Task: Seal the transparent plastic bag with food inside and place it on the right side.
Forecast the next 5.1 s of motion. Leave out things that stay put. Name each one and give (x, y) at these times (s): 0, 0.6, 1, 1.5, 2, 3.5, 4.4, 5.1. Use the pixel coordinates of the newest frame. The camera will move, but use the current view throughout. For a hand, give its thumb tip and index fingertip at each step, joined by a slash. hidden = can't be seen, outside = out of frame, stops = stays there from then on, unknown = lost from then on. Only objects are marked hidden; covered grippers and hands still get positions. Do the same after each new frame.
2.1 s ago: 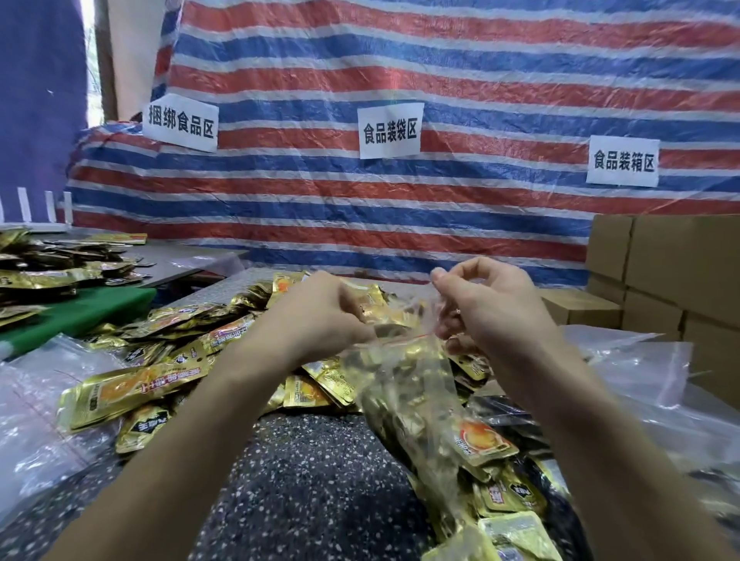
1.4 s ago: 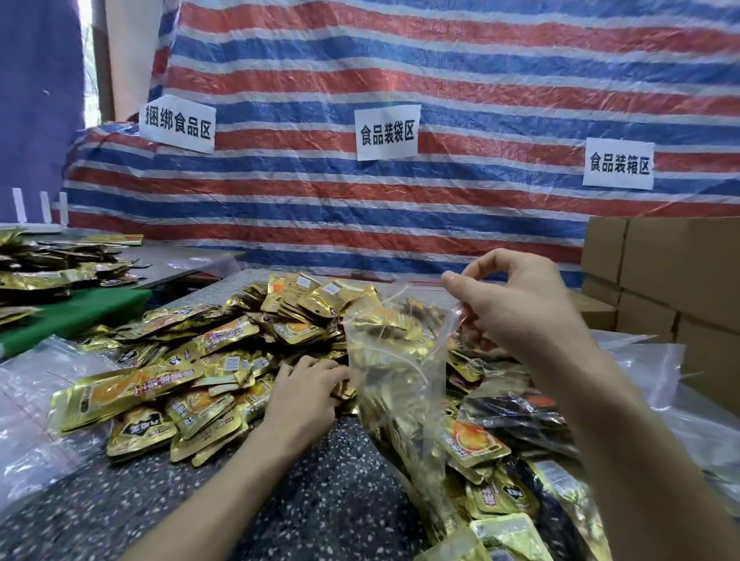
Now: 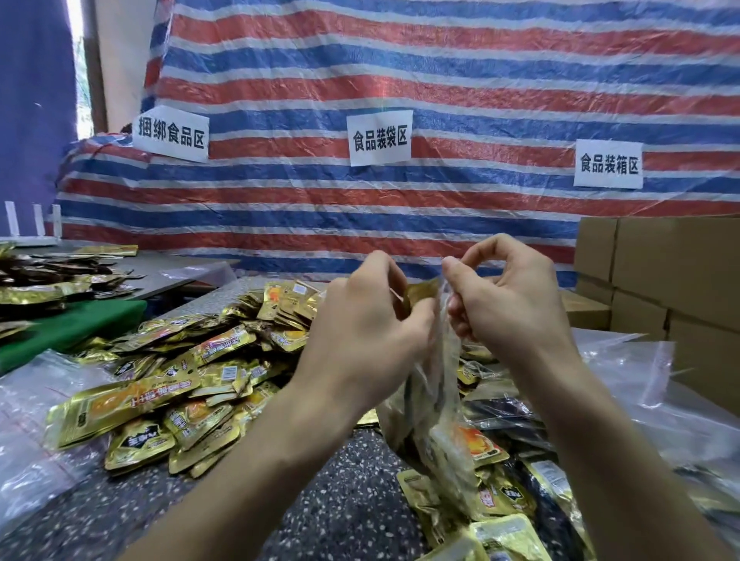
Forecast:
transparent zip bag: (428, 399) (385, 386) (340, 406) (332, 417) (341, 424) (373, 416) (373, 442) (372, 445)
bundle of golden snack packets: (419, 303) (362, 415) (325, 451) (321, 465) (322, 469) (362, 475) (359, 488) (362, 497)
left hand: (435, 288)/(412, 299) (350, 280)/(349, 288) (330, 306)/(324, 313) (331, 318)/(333, 325) (344, 341)/(333, 346) (323, 311)/(317, 316) (357, 336)/(357, 335) (363, 337)/(358, 335)
right hand: (447, 255)/(453, 264) (447, 254)/(459, 275) (402, 328)/(417, 336) (415, 401)/(397, 401) (419, 366)/(428, 372) (469, 338)/(463, 311) (342, 336)/(346, 338) (354, 339)/(364, 347)

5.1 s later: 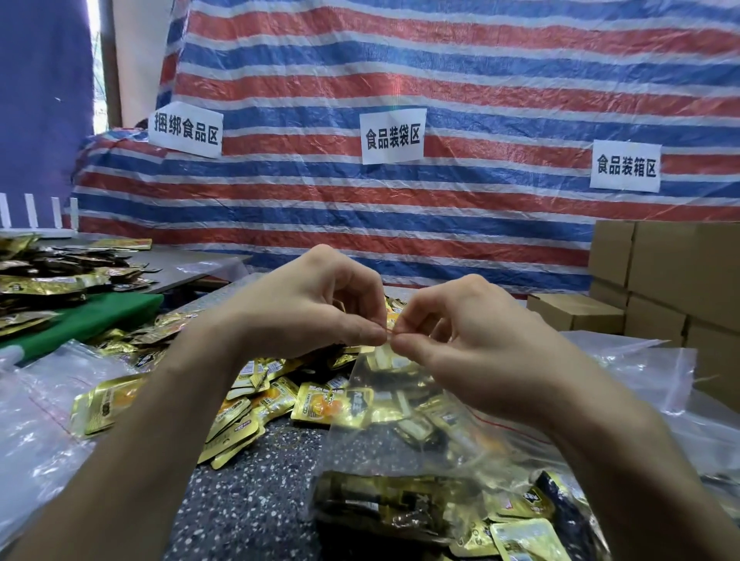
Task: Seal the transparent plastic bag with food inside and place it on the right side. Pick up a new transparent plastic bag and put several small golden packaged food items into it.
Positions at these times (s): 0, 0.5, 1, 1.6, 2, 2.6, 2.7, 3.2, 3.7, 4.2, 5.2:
transparent zip bag: (402, 445) (397, 418) (399, 409) (420, 408) (462, 452) (549, 242) (584, 257) (617, 352) (628, 353) stops
bundle of golden snack packets: (391, 497) (386, 479) (383, 474) (379, 468) (380, 493) (472, 227) (535, 235) hidden hidden hidden hidden
left hand: (391, 335)/(385, 334) (358, 317)/(351, 316) (344, 306)/(336, 305) (335, 299)/(329, 300) (402, 357)/(393, 354) (424, 309)/(420, 299) (436, 318)/(430, 312) (451, 346)/(444, 350) (462, 361)/(450, 363) (441, 328)/(418, 351) (40, 465)/(46, 473)
right hand: (381, 337)/(391, 346) (411, 331)/(422, 348) (452, 337)/(465, 351) (493, 347)/(505, 356) (405, 437)/(401, 403) (534, 270)/(518, 243) (553, 282)/(549, 265) (609, 354)/(607, 352) (531, 367)/(549, 424) (435, 374)/(432, 375) (372, 421)/(364, 412)

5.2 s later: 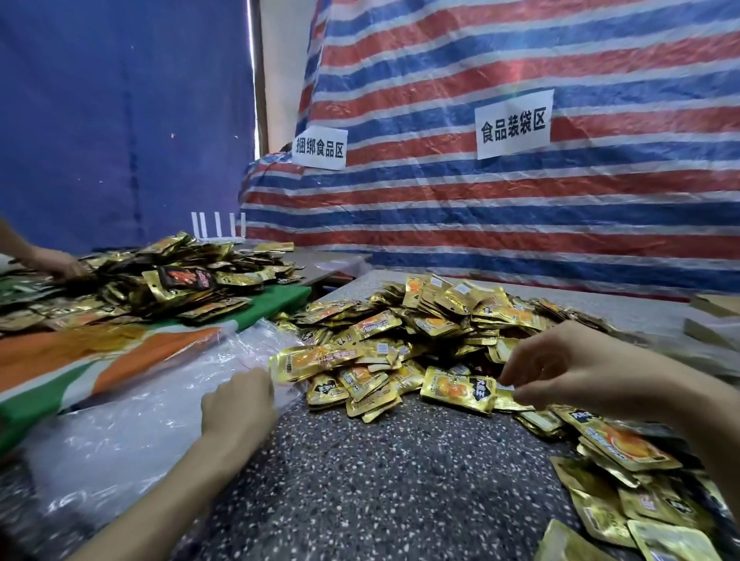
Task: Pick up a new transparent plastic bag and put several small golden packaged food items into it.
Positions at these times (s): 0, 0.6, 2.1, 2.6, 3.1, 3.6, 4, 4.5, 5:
transparent zip bag: (173, 416) (491, 283) (526, 364) (551, 390) (546, 394) (577, 407) (541, 394) (528, 377) (512, 392)
bundle of golden snack packets: (458, 390) (458, 390) (458, 390) (472, 390) (477, 320) (517, 329) (527, 339) (540, 436) (520, 442)
left hand: (262, 398)/(265, 404) (487, 303)/(497, 302) (499, 296)/(487, 313) (455, 404)/(465, 373) (485, 348)/(466, 311) (534, 351)/(516, 303) (553, 337)/(525, 304) (517, 284)/(501, 316) (423, 334)/(441, 330)
right hand: (506, 397)/(498, 389) (547, 266)/(529, 337) (618, 332)/(630, 336) (598, 347)/(601, 353) (590, 346)/(595, 356) (586, 333)/(590, 341) (533, 322)/(538, 334) (574, 291)/(575, 311) (559, 309)/(556, 325)

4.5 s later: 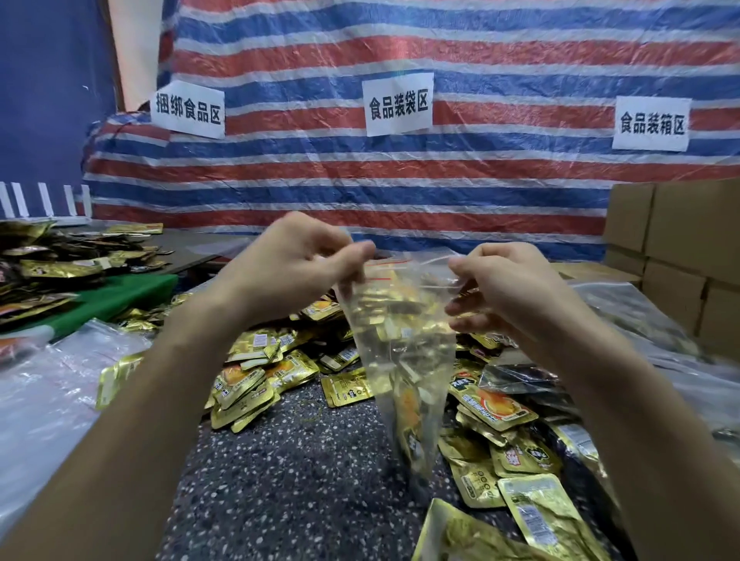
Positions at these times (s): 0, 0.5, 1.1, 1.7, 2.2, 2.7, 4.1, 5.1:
transparent zip bag: (402, 359) (389, 375) (399, 382) (398, 381) (403, 386) (406, 369) (390, 404) (388, 343)
bundle of golden snack packets: (410, 428) (396, 435) (406, 450) (407, 445) (413, 445) (384, 458) (350, 482) (374, 439)
bundle of golden snack packets: hidden hidden hidden (305, 244) (414, 291) (414, 393) (408, 441) (365, 380)
left hand: (384, 250)/(371, 291) (298, 320)/(318, 313) (294, 375)/(299, 362) (276, 220)/(281, 223) (396, 251)/(400, 213) (396, 282)/(383, 292) (383, 289)/(388, 298) (319, 239)/(328, 240)
right hand: (447, 259)/(447, 280) (433, 279)/(431, 297) (453, 290)/(453, 299) (445, 286)/(444, 299) (450, 268)/(440, 289) (453, 255)/(459, 283) (446, 360)/(437, 347) (482, 276)/(481, 256)

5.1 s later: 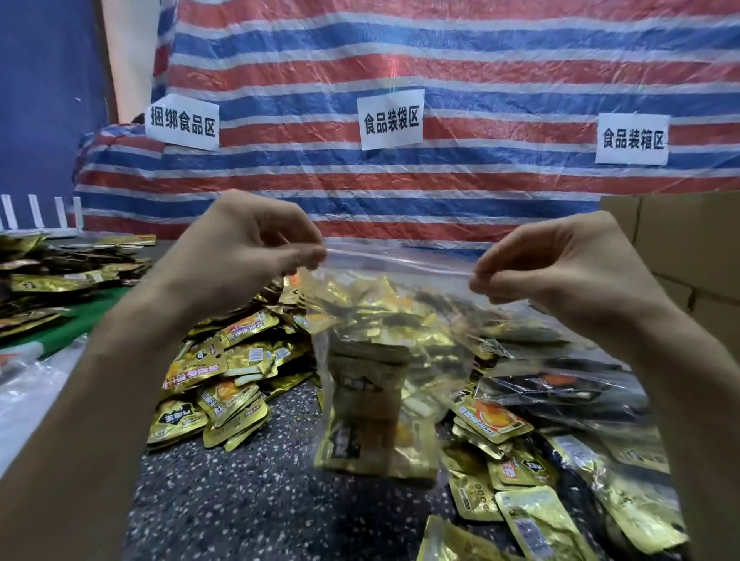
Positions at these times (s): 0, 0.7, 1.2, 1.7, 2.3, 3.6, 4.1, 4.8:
transparent zip bag: (387, 359) (387, 391) (390, 393) (396, 422) (395, 425) (396, 409) (393, 392) (428, 387)
bundle of golden snack packets: (376, 449) (385, 460) (388, 480) (391, 507) (387, 502) (385, 491) (375, 469) (376, 437)
bundle of golden snack packets: (367, 393) (378, 430) (380, 437) (396, 477) (398, 478) (396, 456) (380, 439) (407, 422)
left hand: (323, 263)/(330, 263) (321, 329)/(317, 330) (319, 305)/(319, 313) (376, 320)/(368, 322) (367, 326)/(365, 328) (339, 320)/(330, 328) (345, 312)/(333, 318) (420, 291)/(425, 280)
right hand: (473, 296)/(471, 277) (467, 333)/(469, 311) (485, 326)/(483, 302) (360, 341)/(367, 335) (364, 328)/(369, 330) (438, 345)/(447, 352) (462, 348)/(476, 349) (431, 337)/(421, 361)

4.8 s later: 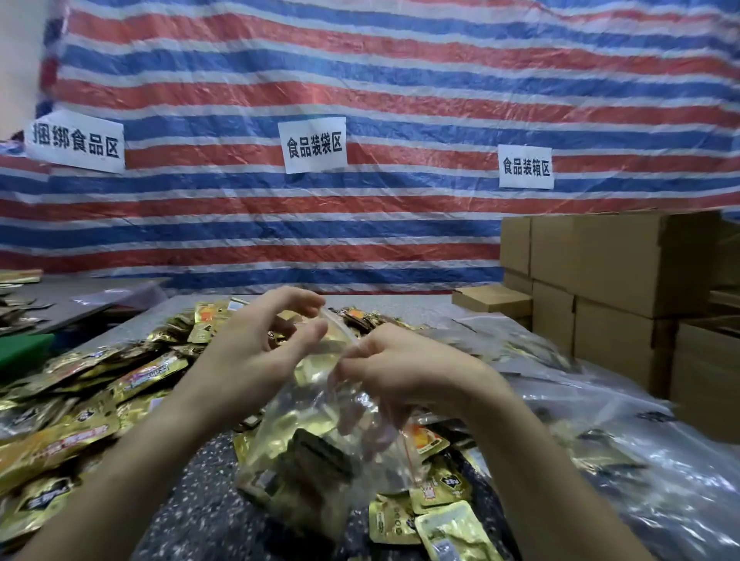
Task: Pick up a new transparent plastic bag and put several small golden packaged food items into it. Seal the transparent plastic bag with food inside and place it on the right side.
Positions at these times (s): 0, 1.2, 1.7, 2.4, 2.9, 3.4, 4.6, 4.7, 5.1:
transparent zip bag: (324, 434) (490, 332) stops
transparent zip bag: hidden hidden hidden outside (249, 304) (291, 409) (291, 380) (286, 384) (308, 392)
left hand: (323, 324)/(329, 312) (373, 367)/(365, 376) (246, 462)/(236, 463) outside (249, 327)/(252, 326) (343, 318)/(332, 361) (243, 345)/(223, 312) (242, 340)/(219, 311) (103, 403)/(125, 390)
right hand: (341, 370)/(332, 397) (374, 339)/(394, 378) (324, 388)/(337, 384) (296, 407)/(310, 406) (307, 284)/(310, 352) (320, 329)/(326, 383) (355, 373)/(359, 385) (355, 368)/(357, 379) (349, 368)/(354, 374)

